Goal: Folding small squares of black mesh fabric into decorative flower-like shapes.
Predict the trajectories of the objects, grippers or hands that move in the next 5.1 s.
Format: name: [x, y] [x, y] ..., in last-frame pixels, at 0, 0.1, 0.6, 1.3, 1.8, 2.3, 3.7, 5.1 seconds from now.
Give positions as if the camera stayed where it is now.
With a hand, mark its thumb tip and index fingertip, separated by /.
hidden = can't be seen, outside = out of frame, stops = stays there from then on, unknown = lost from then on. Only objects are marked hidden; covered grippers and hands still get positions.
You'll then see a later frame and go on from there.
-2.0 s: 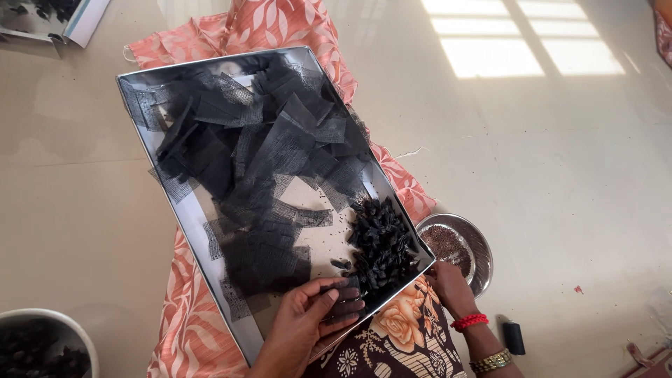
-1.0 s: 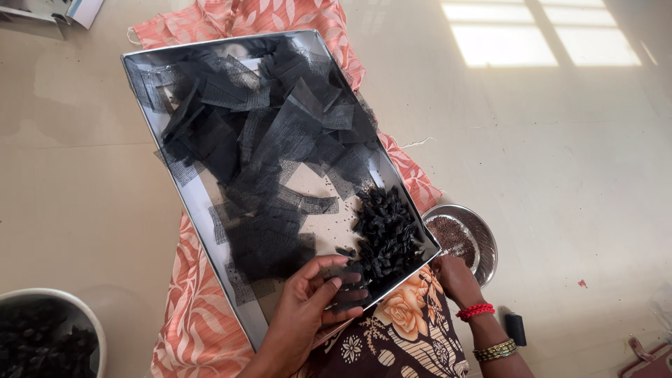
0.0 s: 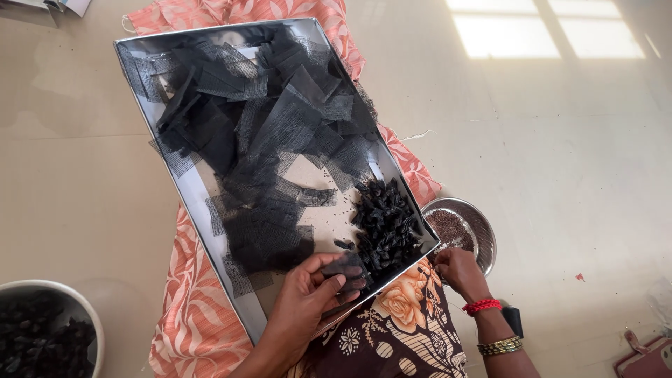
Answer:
black mesh square: [344, 273] [346, 272] [355, 278] [351, 278] [347, 282] [352, 280] stops
left hand: [344, 277]/[348, 259] [343, 277]/[352, 263] [351, 282]/[359, 274] [346, 276]/[357, 267] [343, 280]/[353, 271] [346, 281]/[359, 276] [350, 283]/[364, 279] [346, 279]/[360, 275]
right hand: [440, 267]/[436, 263] [440, 266]/[435, 263] [438, 262]/[434, 262] [441, 265]/[437, 262] [443, 259]/[439, 256] [476, 231]/[468, 225] [369, 277]/[358, 269] [479, 221]/[477, 216]

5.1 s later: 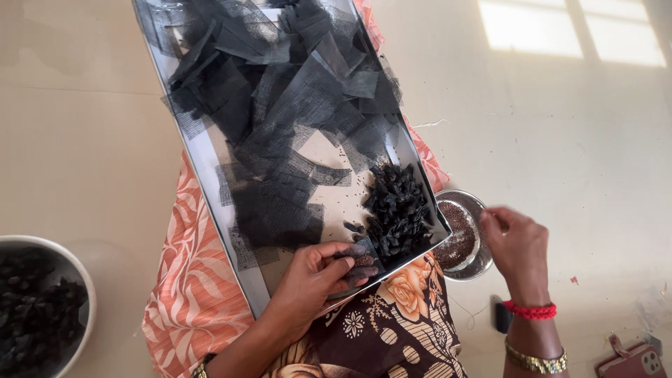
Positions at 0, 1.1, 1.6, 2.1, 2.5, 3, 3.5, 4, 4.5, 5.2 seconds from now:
left hand: [352, 258]/[366, 255] [353, 257]/[368, 253] [356, 259]/[369, 256] [355, 259]/[366, 258] [354, 257]/[363, 253] [354, 251]/[365, 254] [356, 257]/[360, 251] [355, 261]/[361, 253] [360, 263]/[354, 245] [356, 263]/[355, 258]
right hand: [486, 215]/[484, 210] [398, 265]/[378, 246] [384, 269]/[371, 254] [382, 274]/[371, 257] [377, 265]/[369, 255] [382, 254]/[378, 236] [383, 254]/[377, 242] [376, 262]/[367, 250] [373, 255]/[365, 244] [371, 262]/[359, 246]

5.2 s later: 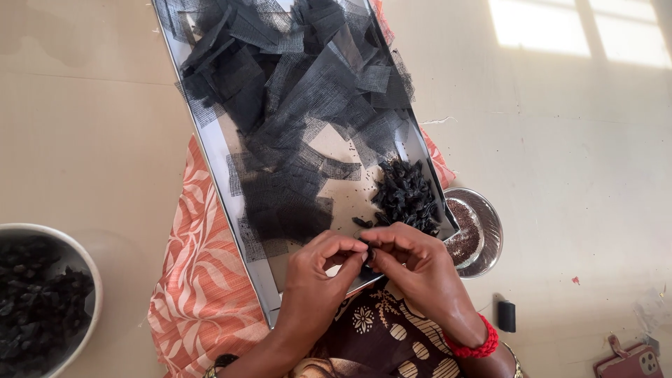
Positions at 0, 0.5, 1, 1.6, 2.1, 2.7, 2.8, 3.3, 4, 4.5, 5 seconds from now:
black mesh square: [369, 253] [373, 248] [375, 254] [374, 256] [375, 258] [377, 258] [378, 258] [378, 260] [381, 259] [384, 267] hidden
left hand: [362, 256]/[361, 251] [359, 245]/[367, 236] [367, 251]/[368, 248] [367, 252]/[370, 251] [371, 264]/[372, 260] [374, 262]/[374, 261] [374, 264]/[376, 257] [370, 260]/[377, 249] [372, 263]/[374, 245] [379, 270]/[378, 262] [372, 261]/[373, 244]
right hand: [377, 255]/[365, 239] [389, 248]/[379, 238] [381, 253]/[369, 245] [380, 260]/[374, 249] [383, 258]/[377, 251] [385, 260]/[379, 255] [386, 259]/[379, 258] [383, 260]/[383, 253] [391, 266]/[386, 260] [392, 264]/[387, 262] [396, 244]/[394, 230]

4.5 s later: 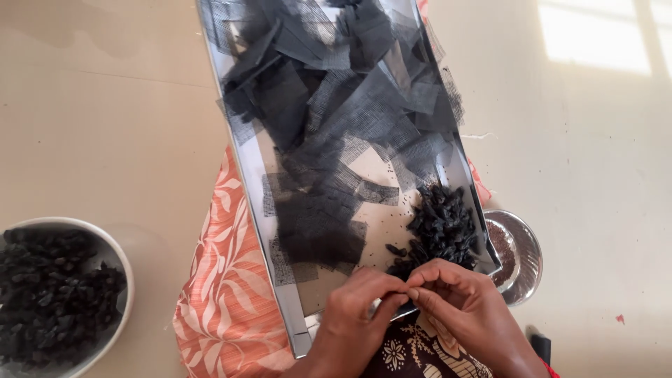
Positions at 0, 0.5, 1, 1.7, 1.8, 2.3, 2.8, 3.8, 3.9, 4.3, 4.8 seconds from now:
black mesh square: [377, 192] [377, 192] [386, 201] [380, 275] [384, 276] [391, 281] [385, 277] [387, 287] [385, 288] [387, 289] [391, 290]
left hand: [404, 298]/[403, 289] [397, 289]/[398, 270] [390, 275]/[394, 264] [374, 266]/[381, 257] [373, 267]/[381, 261] [378, 281]/[390, 274] [384, 280]/[391, 261] [396, 290]/[404, 268] stops
right hand: [417, 291]/[411, 287] [423, 271]/[422, 255] [403, 218]/[396, 200] [405, 285]/[397, 272] [405, 286]/[399, 274] [478, 268]/[481, 265] [467, 271]/[473, 263] [415, 284]/[408, 276] [414, 284]/[408, 277] [419, 287]/[409, 276] [427, 287]/[415, 273]

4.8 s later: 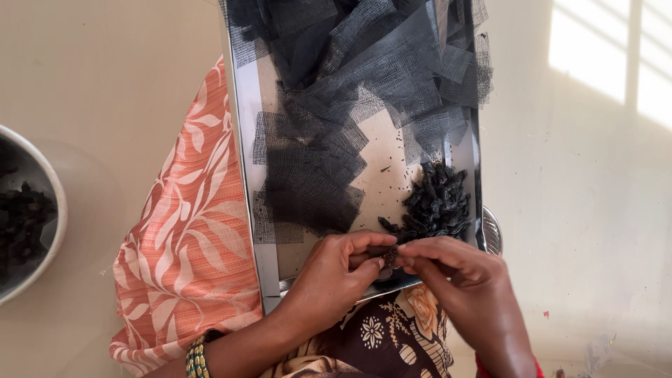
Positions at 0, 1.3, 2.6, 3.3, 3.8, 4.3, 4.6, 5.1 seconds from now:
left hand: [379, 262]/[395, 240] [382, 262]/[396, 246] [386, 263]/[395, 226] [382, 254]/[393, 247] [381, 258]/[396, 248] [377, 253]/[391, 247] [379, 254]/[392, 251] [382, 253]/[393, 253]
right hand: [413, 264]/[404, 248] [428, 258]/[421, 240] [412, 258]/[409, 234] [407, 262]/[404, 243] [414, 262]/[408, 243] [412, 282]/[404, 249] [411, 278]/[399, 250] [413, 262]/[405, 251]

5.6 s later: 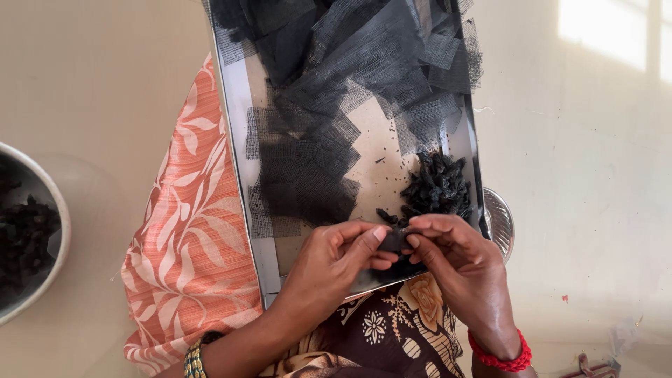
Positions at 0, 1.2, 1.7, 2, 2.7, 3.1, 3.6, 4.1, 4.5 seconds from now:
black mesh square: [394, 240] [404, 246] [398, 253] [402, 251] [402, 248] [396, 250] [401, 259] [411, 255] [401, 259]
left hand: [381, 232]/[395, 235] [385, 250]/[390, 226] [391, 251]/[389, 234] [389, 249]/[392, 239] [394, 256]/[399, 245] [386, 251]/[390, 244] [392, 264]/[398, 256] [402, 260]/[404, 217] [395, 264]/[399, 259]
right hand: [418, 243]/[413, 224] [412, 245]/[409, 229] [403, 251]/[397, 237] [408, 251]/[401, 240] [412, 255]/[407, 245] [404, 263]/[400, 241] [409, 265]/[403, 251] [419, 258]/[415, 244] [411, 267]/[405, 253]

